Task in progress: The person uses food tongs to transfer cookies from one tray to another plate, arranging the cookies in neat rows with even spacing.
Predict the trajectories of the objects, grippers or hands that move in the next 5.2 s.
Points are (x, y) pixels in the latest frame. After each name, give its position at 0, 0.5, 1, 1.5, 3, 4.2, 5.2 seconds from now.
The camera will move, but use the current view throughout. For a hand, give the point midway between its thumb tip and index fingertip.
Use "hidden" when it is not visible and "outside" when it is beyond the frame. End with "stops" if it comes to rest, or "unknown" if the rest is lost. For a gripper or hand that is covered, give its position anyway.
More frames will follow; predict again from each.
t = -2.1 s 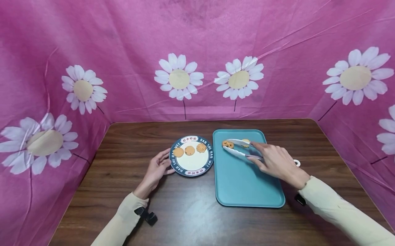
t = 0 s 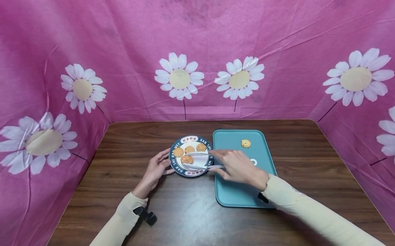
white food tongs: (210, 160) (202, 161) (200, 162) (199, 161) (222, 150) (255, 148) (264, 148)
brown pretzel-shaped cookie: (187, 160) (181, 162) stops
right hand: (213, 162) (205, 164) (203, 163) (202, 163) (227, 151) (260, 148) (272, 149)

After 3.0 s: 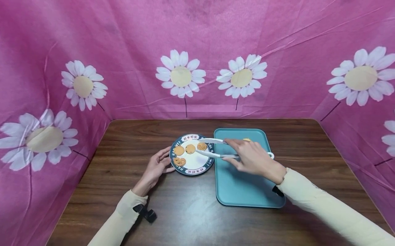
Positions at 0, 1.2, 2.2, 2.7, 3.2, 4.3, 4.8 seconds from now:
white food tongs: (223, 149) (256, 147) (266, 148) (269, 148) (270, 150) (262, 151) (251, 153)
pale yellow swirl cookie: (248, 141) (248, 141) (248, 141) (249, 142) (250, 142) (240, 144) (228, 148)
right hand: (228, 151) (262, 148) (274, 149) (276, 150) (278, 152) (270, 153) (257, 156)

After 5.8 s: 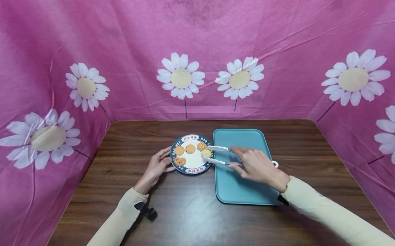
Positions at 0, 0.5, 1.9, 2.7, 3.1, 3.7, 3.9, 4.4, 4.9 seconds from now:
white food tongs: (228, 156) (220, 159) (212, 160) (222, 155) (234, 152) (262, 147) (272, 148) (292, 150) (298, 152)
pale yellow swirl cookie: (207, 154) (199, 158) (192, 160) stops
right hand: (233, 159) (225, 162) (217, 162) (226, 157) (240, 154) (267, 149) (277, 149) (298, 155) (306, 160)

